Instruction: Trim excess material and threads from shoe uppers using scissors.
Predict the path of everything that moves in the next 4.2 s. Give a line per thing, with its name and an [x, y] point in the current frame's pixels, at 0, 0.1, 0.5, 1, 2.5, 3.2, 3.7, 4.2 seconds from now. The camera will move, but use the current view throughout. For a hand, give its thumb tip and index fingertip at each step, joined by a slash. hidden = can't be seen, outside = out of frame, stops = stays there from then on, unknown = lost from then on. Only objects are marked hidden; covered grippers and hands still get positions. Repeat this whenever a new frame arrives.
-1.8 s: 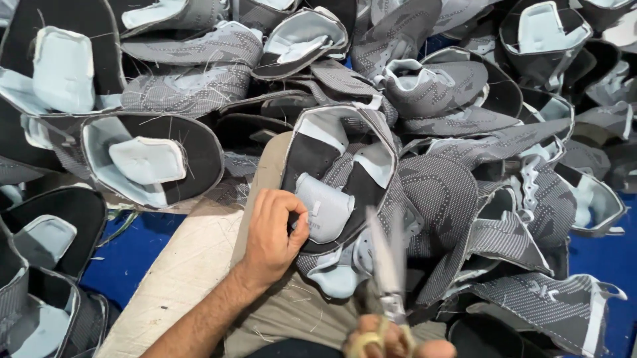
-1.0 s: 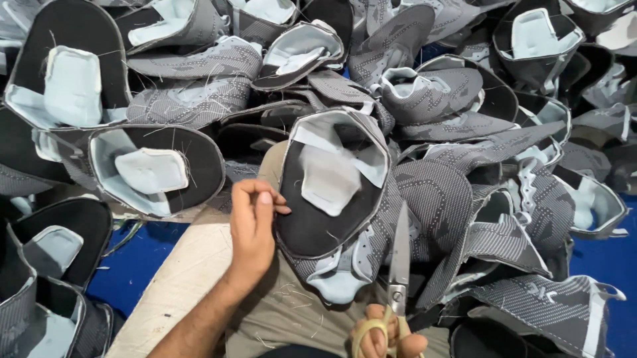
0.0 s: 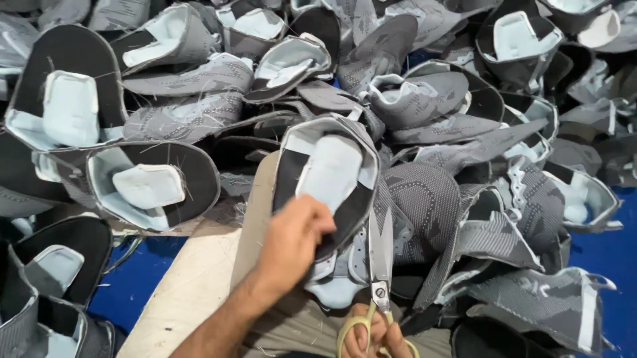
scissors with yellow handles: [380, 292] [381, 292] [361, 297] [344, 286] [378, 279] [383, 281] [388, 283] [383, 297]
grey knit shoe upper: [326, 184] [326, 184] [322, 186] [311, 201] [336, 190] [335, 123] [340, 181] [339, 174]
left hand: [322, 220]/[325, 219] [331, 202]/[336, 189] [332, 173]/[313, 135] [310, 205]/[299, 196] [326, 126]/[341, 128] [317, 159]/[323, 139] [292, 215]/[307, 206] [307, 233]/[314, 196]
right hand: [401, 326]/[364, 338] [399, 328]/[364, 338] [363, 314]/[351, 312] [349, 330]/[332, 322] [361, 301]/[358, 318] unknown

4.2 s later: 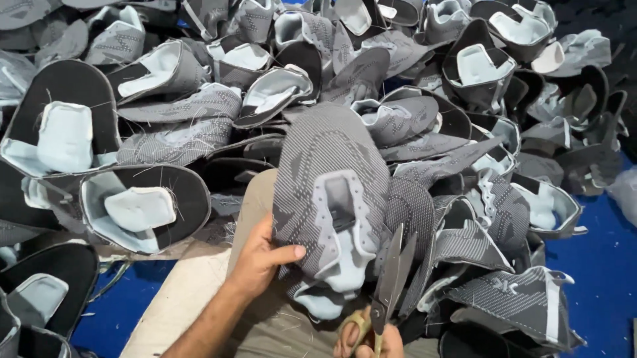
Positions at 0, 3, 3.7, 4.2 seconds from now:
scissors with yellow handles: [378, 312] [293, 265] [285, 235] [354, 288]
grey knit shoe upper: [330, 194] [354, 129] stops
grey knit shoe upper: hidden [272, 144] [111, 133] [324, 200]
left hand: [301, 250]/[307, 215] [189, 207]/[189, 191] [51, 246]/[40, 218] [268, 194]/[267, 189]
right hand: [367, 339]/[366, 315] [337, 273]/[289, 326] [297, 255]/[286, 284] [323, 300]/[324, 307]

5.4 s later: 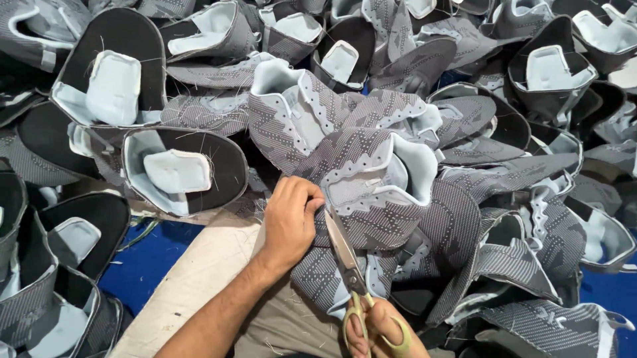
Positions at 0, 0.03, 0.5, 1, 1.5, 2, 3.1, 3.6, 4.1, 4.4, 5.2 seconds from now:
scissors with yellow handles: [353, 279] [353, 279] [354, 278] [360, 273] [349, 260] [352, 260] [401, 328] [364, 317] [361, 301] [357, 298] [376, 304]
grey knit shoe upper: [368, 189] [368, 189] [372, 193] [364, 203] [372, 190] [370, 191] [373, 201] [355, 210] stops
left hand: [321, 198]/[314, 197] [320, 198]/[314, 197] [309, 206]/[310, 205] [313, 197]/[311, 193] [314, 189]/[309, 188] [314, 187]/[308, 189] [331, 250]/[348, 242] [333, 246]/[332, 218] [320, 225]/[322, 221] [319, 223]/[321, 220] [335, 214]/[343, 189]
right hand: [383, 303]/[360, 326] [383, 303]/[360, 326] [387, 307]/[361, 328] [393, 317]/[357, 310] [383, 282]/[357, 310] [387, 284]/[360, 304] [360, 345]/[374, 342] outside [390, 330]/[366, 349] [395, 331]/[362, 348] [390, 353]/[360, 340]

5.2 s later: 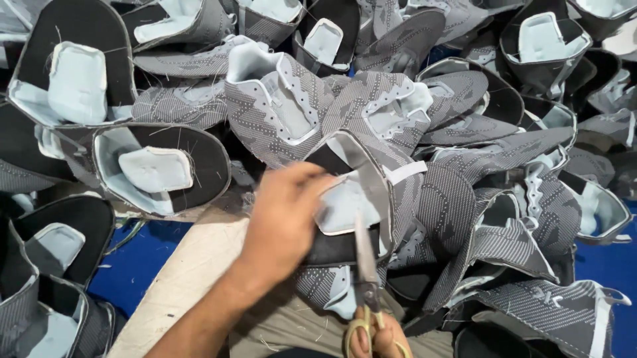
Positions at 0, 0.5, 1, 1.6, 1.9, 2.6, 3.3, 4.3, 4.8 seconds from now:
scissors with yellow handles: [369, 291] [376, 276] [377, 260] [369, 270] [369, 275] [373, 272] [362, 280] [371, 288] [362, 302]
grey knit shoe upper: [343, 199] [343, 197] [341, 195] [340, 196] [338, 193] [339, 193] [335, 196] [351, 184] [339, 185]
left hand: [322, 205]/[330, 179] [365, 193]/[358, 188] [361, 193]/[353, 185] [321, 177]/[326, 173] [368, 194]/[368, 173] [362, 183]/[356, 178] [347, 198]/[348, 172] [299, 209]/[312, 192] [313, 260]/[310, 217]
right hand: [384, 340]/[354, 327] [391, 324]/[366, 327] [395, 294]/[370, 306] [390, 306]/[365, 314] [385, 310]/[358, 319] [398, 308]/[358, 320] [370, 316]/[353, 328] [373, 323]/[356, 333] [355, 336]/[343, 332]

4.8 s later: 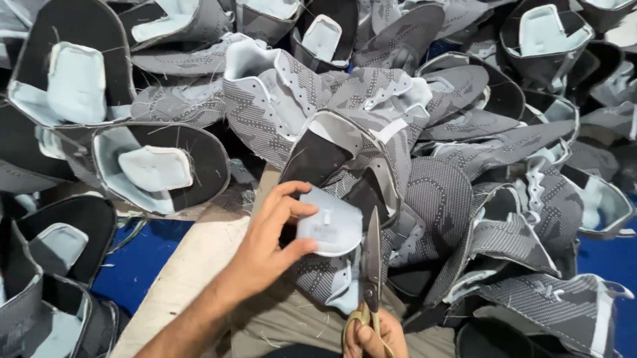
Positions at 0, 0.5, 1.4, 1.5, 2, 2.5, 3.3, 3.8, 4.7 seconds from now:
scissors with yellow handles: [371, 295] [372, 292] [363, 279] [361, 274] [364, 286] [355, 291] [340, 299] [355, 287] [378, 288]
grey knit shoe upper: [343, 179] [336, 160] [336, 167] [337, 168] [338, 171] [335, 172] [336, 174] [345, 178] [344, 175]
left hand: [320, 253]/[316, 211] [317, 229]/[308, 190] [290, 226]/[279, 194] [290, 228]/[284, 195] [287, 232]/[285, 201] [279, 223]/[283, 197] [282, 226]/[286, 200] [285, 221]/[290, 196] [302, 233]/[297, 187]
right hand: [365, 328]/[353, 325] [345, 333]/[387, 310] [342, 315]/[381, 297] [339, 315]/[380, 293] [342, 309]/[380, 298] unknown

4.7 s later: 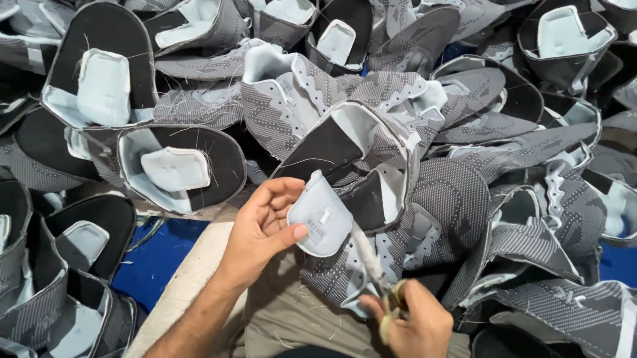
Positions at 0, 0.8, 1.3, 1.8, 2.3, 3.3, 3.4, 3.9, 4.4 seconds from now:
scissors with yellow handles: [382, 285] [367, 272] [357, 305] [346, 301] [345, 295] [374, 298] [382, 293] [401, 305] [387, 308]
grey knit shoe upper: [346, 173] [343, 174] [345, 175] [343, 171] [343, 175] [334, 174] [340, 173] [386, 184] [365, 199]
left hand: [304, 230]/[300, 185] [303, 232]/[296, 186] [317, 232]/[313, 207] [312, 218]/[307, 215] [265, 184]/[265, 176] [361, 237]/[341, 182] [370, 233]/[351, 180] [309, 148]/[304, 141] [315, 187]/[299, 155]
right hand: [364, 296]/[396, 297] [365, 294]/[396, 297] [376, 346]/[346, 333] [375, 341]/[349, 346] [350, 332]/[345, 337] [358, 330]/[350, 317] [365, 329]/[355, 321] [371, 331]/[372, 325] [355, 326]/[363, 330]

